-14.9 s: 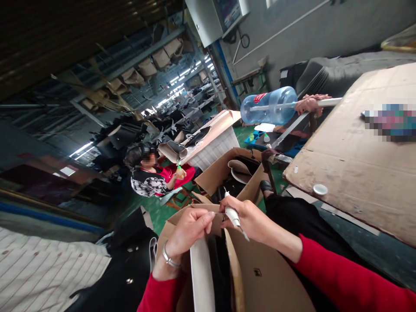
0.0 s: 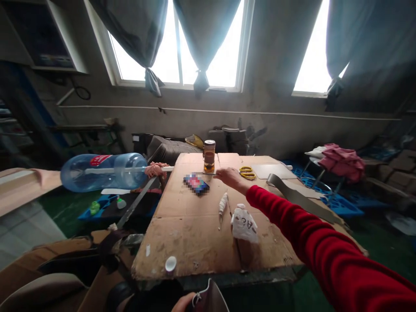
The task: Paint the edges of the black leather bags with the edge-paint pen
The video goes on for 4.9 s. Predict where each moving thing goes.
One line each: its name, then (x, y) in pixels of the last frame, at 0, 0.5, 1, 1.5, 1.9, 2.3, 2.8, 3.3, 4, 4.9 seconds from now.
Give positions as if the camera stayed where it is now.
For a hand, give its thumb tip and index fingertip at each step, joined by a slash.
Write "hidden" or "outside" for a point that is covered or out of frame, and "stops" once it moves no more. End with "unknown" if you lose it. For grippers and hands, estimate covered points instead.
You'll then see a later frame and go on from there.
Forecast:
white edge-paint pen: (223, 205) (223, 205) (223, 205) (223, 207) (228, 209) (204, 229) (202, 233) (202, 230) (202, 235) (196, 242)
thin black pencil: (211, 173) (228, 179) (230, 185) stops
right hand: (212, 175)/(217, 176) (230, 181)/(231, 180) unknown

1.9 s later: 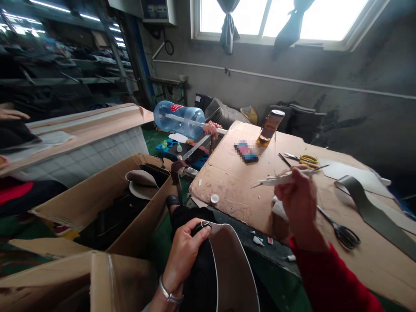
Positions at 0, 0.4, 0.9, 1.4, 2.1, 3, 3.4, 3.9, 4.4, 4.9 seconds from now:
white edge-paint pen: (285, 179) (248, 186) (243, 189) (245, 186) (243, 190) (236, 192) (237, 193) (234, 199) (242, 193) (240, 195)
black leather bag with beige lining: (223, 270) (223, 262) (223, 246) (222, 243) (225, 247) (229, 244) (229, 245) stops
left hand: (211, 226)/(211, 231) (211, 221)/(211, 223) (212, 215)/(212, 220) (212, 213)/(212, 220) (213, 213)/(210, 218) (220, 206)/(216, 208) (219, 207)/(215, 208) (219, 207)/(215, 209) (220, 207)/(217, 208) (222, 208)/(219, 208)
right hand: (290, 168)/(288, 173) (238, 186)/(242, 185) (235, 184)/(233, 185) (232, 185)/(234, 185) (229, 188)/(230, 191) (226, 191)/(229, 199) (226, 191)/(228, 198) (223, 197)/(224, 199) (230, 192)/(230, 196) (229, 194)/(230, 199)

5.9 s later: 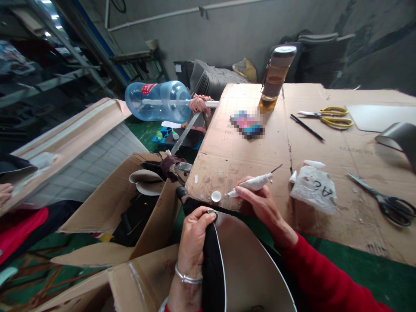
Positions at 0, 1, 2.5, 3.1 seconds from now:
white edge-paint pen: (254, 184) (241, 192) (250, 201) (262, 185)
black leather bag with beige lining: (240, 264) (240, 267) (241, 269) (239, 275)
left hand: (218, 213)/(216, 217) (220, 216)/(217, 216) (219, 217)/(214, 217) (219, 222)/(213, 219)
right hand: (234, 190)/(236, 195) (225, 198)/(229, 202) (228, 214)/(229, 211) (245, 187)/(243, 185)

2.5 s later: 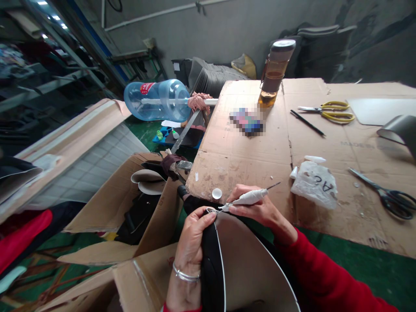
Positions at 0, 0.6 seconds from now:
white edge-paint pen: (250, 198) (262, 181)
right hand: (228, 210)/(229, 207) (245, 184)/(243, 182)

